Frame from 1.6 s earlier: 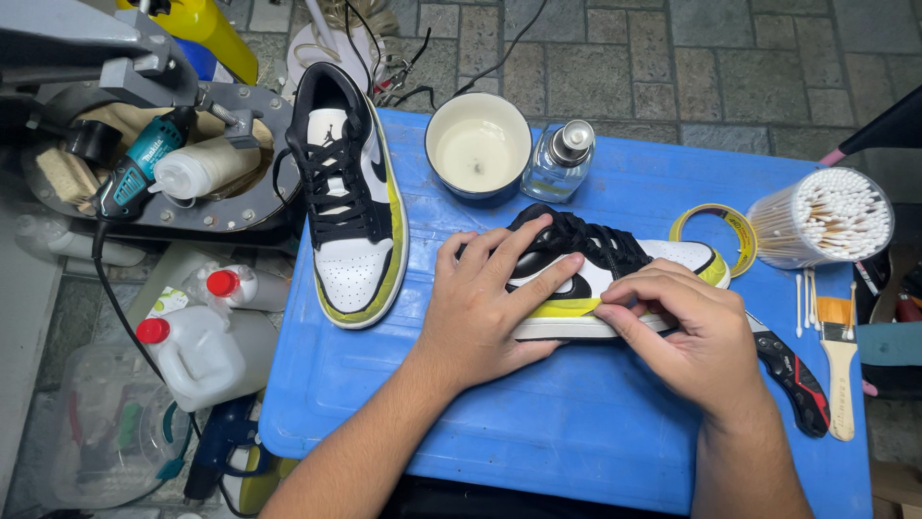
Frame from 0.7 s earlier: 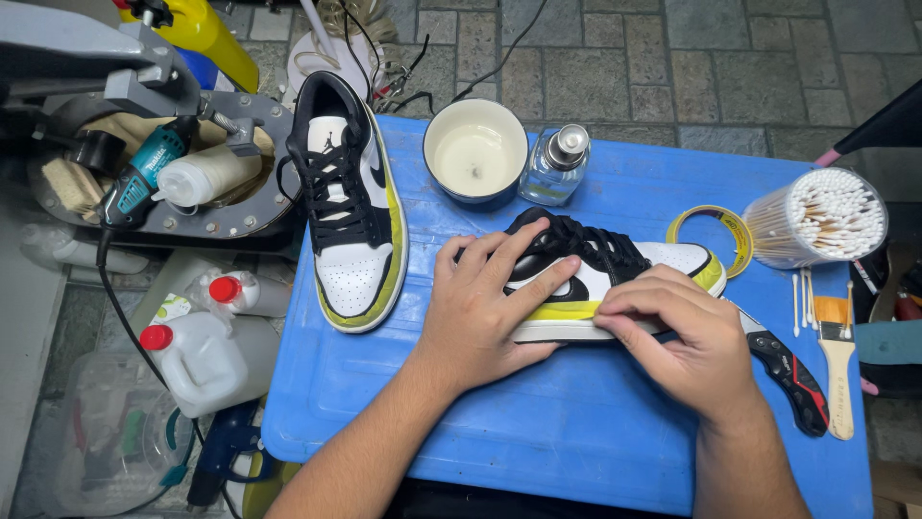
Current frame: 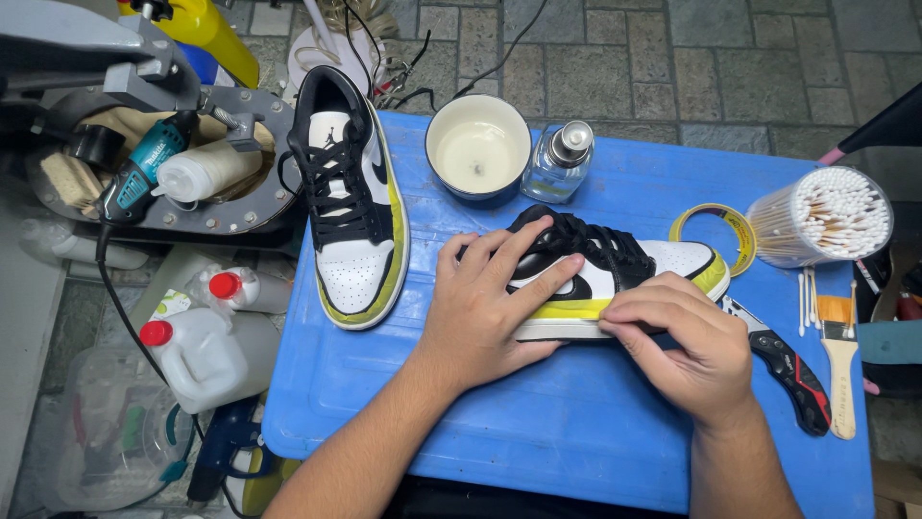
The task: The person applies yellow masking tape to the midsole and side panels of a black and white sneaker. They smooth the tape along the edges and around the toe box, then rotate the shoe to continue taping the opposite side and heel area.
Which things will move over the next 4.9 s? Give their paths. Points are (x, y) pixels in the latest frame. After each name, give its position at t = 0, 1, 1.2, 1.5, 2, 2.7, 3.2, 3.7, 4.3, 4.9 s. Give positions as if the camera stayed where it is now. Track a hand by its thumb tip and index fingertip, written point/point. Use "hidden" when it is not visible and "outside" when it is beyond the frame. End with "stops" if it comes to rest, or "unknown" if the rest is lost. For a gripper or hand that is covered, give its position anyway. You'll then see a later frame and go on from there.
right hand: (610, 321)/(613, 310) (617, 320)/(622, 308) (625, 320)/(629, 309) (619, 324)/(623, 313) (616, 323)/(620, 311) (614, 320)/(618, 309) (625, 313)/(634, 304) (629, 328)/(634, 315) (625, 324)/(629, 313) (622, 322)/(626, 310)

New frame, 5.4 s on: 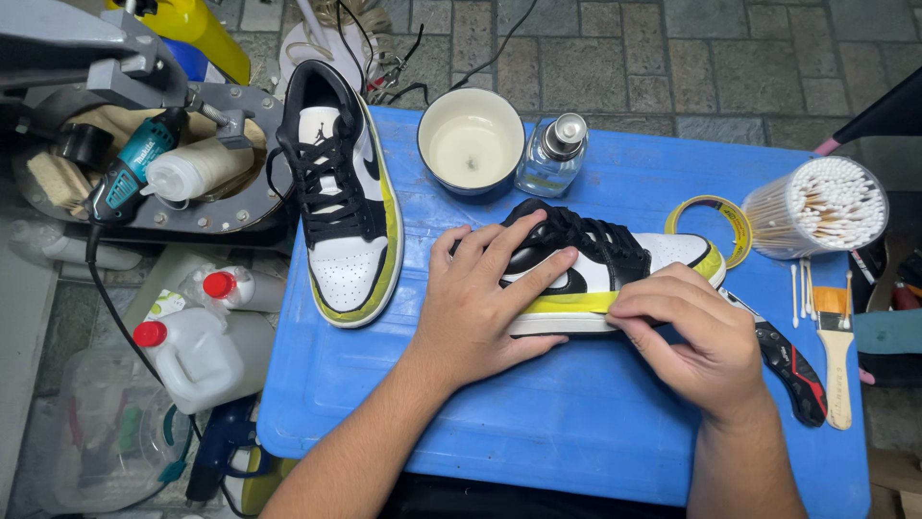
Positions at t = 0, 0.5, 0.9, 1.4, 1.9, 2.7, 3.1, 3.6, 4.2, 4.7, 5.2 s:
black and white sneaker with yellow tape: (583, 272) (586, 273) (585, 272) (573, 275) (559, 273) stops
left hand: (558, 346)/(576, 254) (559, 347)/(575, 255) (560, 346)/(575, 254) (533, 348)/(546, 246) (525, 305)/(537, 246) (525, 303)/(538, 247) stops
right hand: (619, 316)/(623, 307) (633, 317)/(640, 305) (630, 327)/(632, 312) (582, 316)/(585, 300) (569, 317)/(570, 300) (577, 315)/(579, 301) stops

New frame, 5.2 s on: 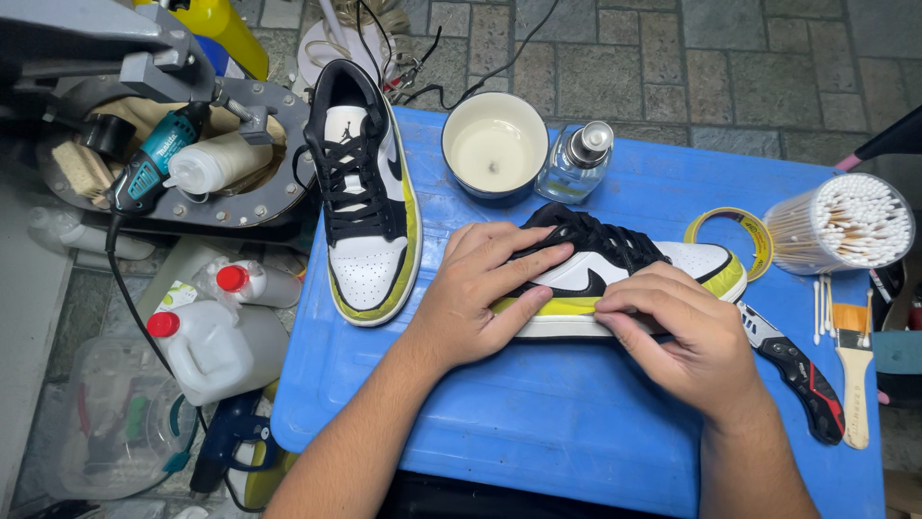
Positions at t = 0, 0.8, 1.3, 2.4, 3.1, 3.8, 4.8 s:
left hand: (549, 297)/(567, 248) (548, 297)/(566, 250) (548, 298)/(566, 250) (546, 295)/(564, 247) (548, 295)/(564, 245) (548, 296)/(567, 246) (554, 326)/(573, 256)
right hand: (607, 316)/(610, 302) (607, 318)/(610, 304) (606, 320)/(609, 306) (601, 319)/(603, 305) (628, 308)/(633, 296) (616, 312)/(623, 296) (722, 274)/(726, 262)

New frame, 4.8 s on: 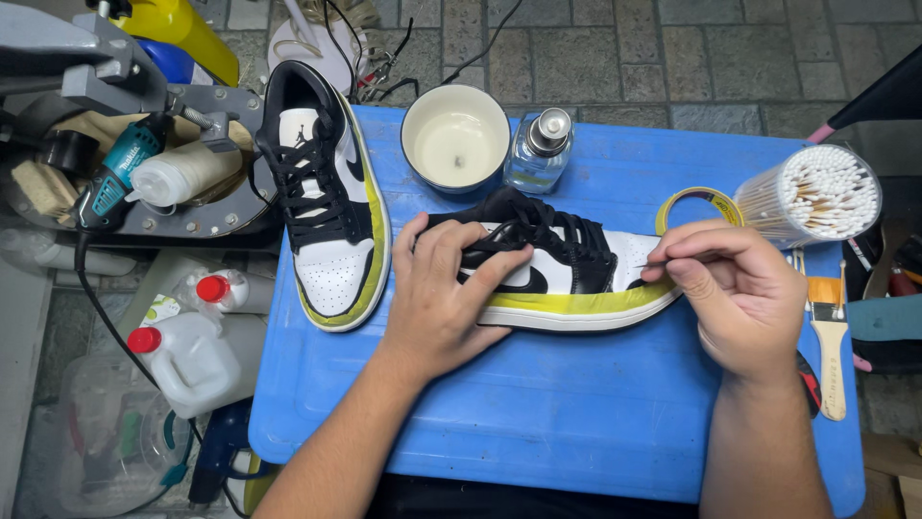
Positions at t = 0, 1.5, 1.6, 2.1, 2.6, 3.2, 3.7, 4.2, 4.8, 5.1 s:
black and white sneaker with yellow tape: (555, 270) (542, 272) (540, 270) (527, 274) (503, 261) (508, 258) (514, 260) stops
small dark razor blade: (651, 265) hidden hidden (655, 240) hidden hidden hidden hidden hidden hidden
left hand: (517, 326)/(526, 255) (495, 325)/(510, 246) (492, 324)/(501, 230) (470, 328)/(445, 205) (487, 329)/(420, 218) (487, 329)/(421, 221) stops
right hand: (675, 265)/(678, 252) (608, 321)/(611, 306) (617, 311)/(622, 294) (657, 243)/(673, 240) (507, 303)/(509, 289) (468, 309)/(468, 290) (492, 315)/(492, 297) (512, 310)/(515, 292) (515, 310)/(518, 293) (520, 309)/(523, 295)

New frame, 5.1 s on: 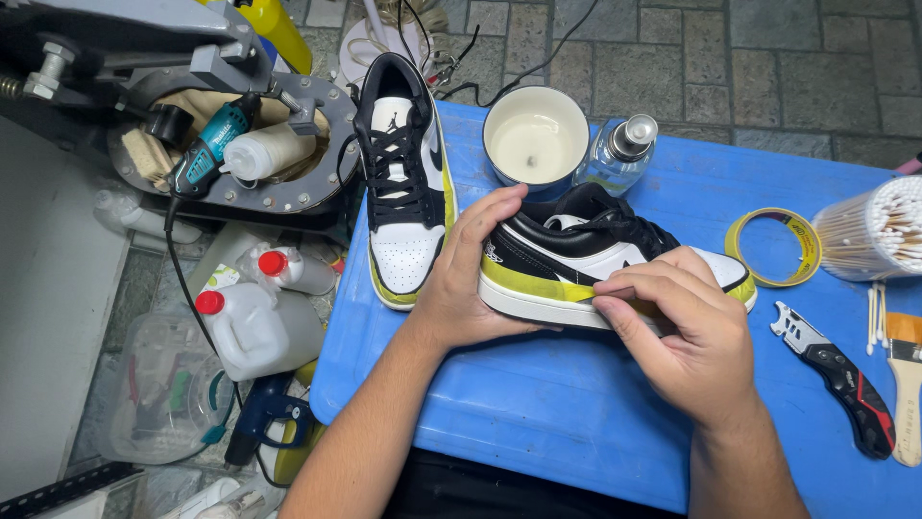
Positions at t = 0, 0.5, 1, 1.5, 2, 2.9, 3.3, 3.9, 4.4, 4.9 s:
black and white sneaker with yellow tape: (602, 259) (602, 267) (618, 276) (624, 271) (626, 274) (611, 263) stops
small dark razor blade: hidden hidden (789, 315) (751, 320) (756, 312) (712, 297) (707, 304) (708, 307) (715, 308) (725, 311)
left hand: (558, 323)/(517, 204) (542, 321)/(515, 181) (522, 302)/(526, 187) (526, 292)/(565, 209) (629, 301)/(684, 276) (644, 347)/(700, 285) (658, 341)/(699, 282) (667, 350)/(698, 282) (662, 348)/(697, 281) (659, 352)/(698, 283)
right hand: (602, 303)/(608, 289) (684, 301)/(691, 289) (791, 317)/(796, 305) (761, 326)/(767, 312) (754, 318)/(759, 303) (707, 316)/(693, 299) (694, 326)/(689, 302) (696, 327)/(691, 307) (703, 327)/(698, 310) (711, 328)/(708, 311)

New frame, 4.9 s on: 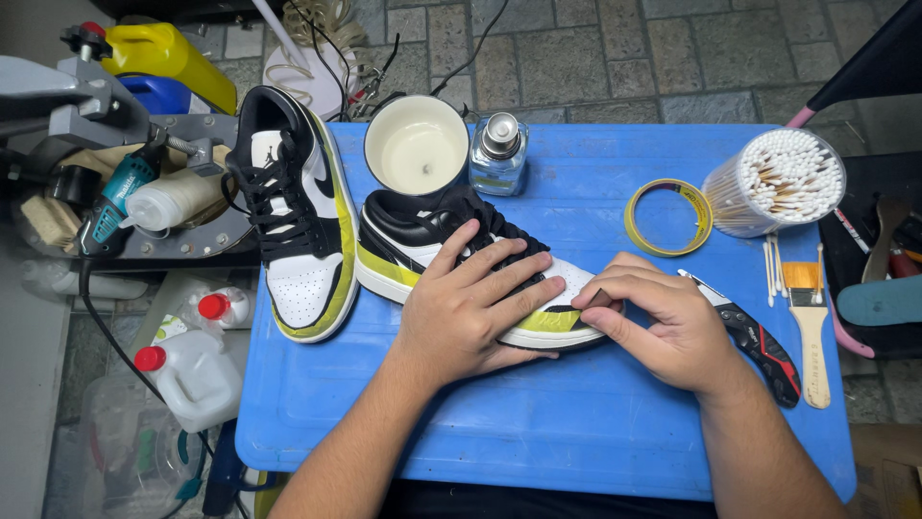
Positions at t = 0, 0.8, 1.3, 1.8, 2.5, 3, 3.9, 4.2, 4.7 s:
black and white sneaker with yellow tape: (486, 268) (486, 269) (480, 324) (486, 333) (486, 327) (498, 357) (493, 327) (494, 327) (485, 325)
small dark razor blade: (599, 300) (607, 300) (641, 272) (651, 259) (678, 250) (685, 251) (641, 253) (579, 293) (571, 292)
left hand: (546, 349)/(563, 279) (547, 349)/(559, 272) (551, 411)/(543, 344) (439, 299)/(454, 268) (424, 409)/(444, 355) (507, 322)/(488, 293) (534, 348)/(531, 253) (539, 341)/(552, 256) (538, 339)/(548, 256)
right hand: (590, 319)/(585, 302) (598, 322)/(594, 305) (643, 281)/(638, 260) (649, 262)/(642, 245) (693, 243)/(686, 238) (698, 252)/(696, 250) (651, 255)/(667, 250) (590, 289)/(601, 287) (589, 288)/(588, 289)

